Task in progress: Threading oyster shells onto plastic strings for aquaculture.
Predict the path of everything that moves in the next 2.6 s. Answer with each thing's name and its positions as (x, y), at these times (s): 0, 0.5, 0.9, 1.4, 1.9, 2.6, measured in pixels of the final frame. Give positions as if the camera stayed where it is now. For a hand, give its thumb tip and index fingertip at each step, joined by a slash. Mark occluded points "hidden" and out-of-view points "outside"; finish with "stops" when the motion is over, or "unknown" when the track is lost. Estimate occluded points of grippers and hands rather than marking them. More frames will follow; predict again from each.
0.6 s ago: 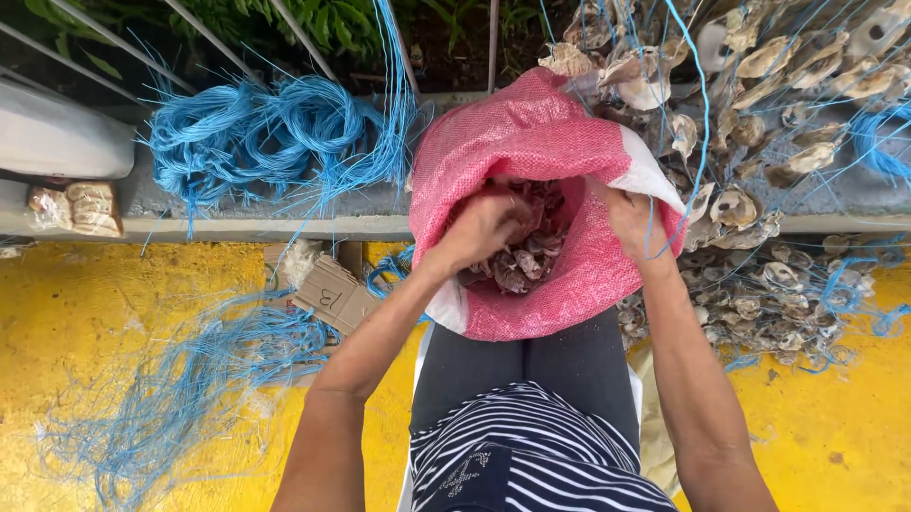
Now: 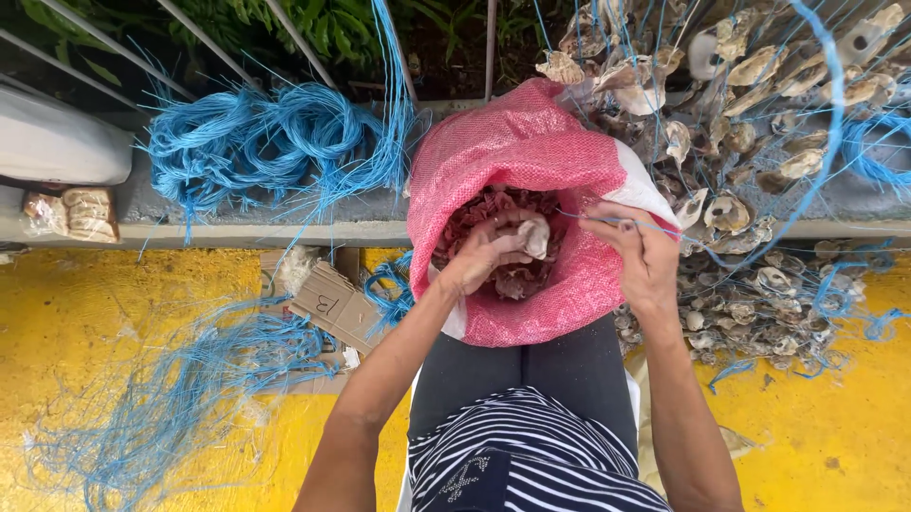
long blue plastic string: (818, 182) (830, 201) (833, 198) (827, 194) (794, 202) (822, 207)
left hand: (523, 240)/(534, 221) (506, 228)/(520, 216) (517, 240)/(521, 217) (499, 233)/(512, 225) (466, 243)/(472, 201) (505, 219)/(529, 222)
right hand: (625, 220)/(602, 208) (631, 268)/(605, 256) (621, 273)/(596, 259) (616, 271)/(591, 257) (613, 262)/(592, 251) (624, 259)/(600, 248)

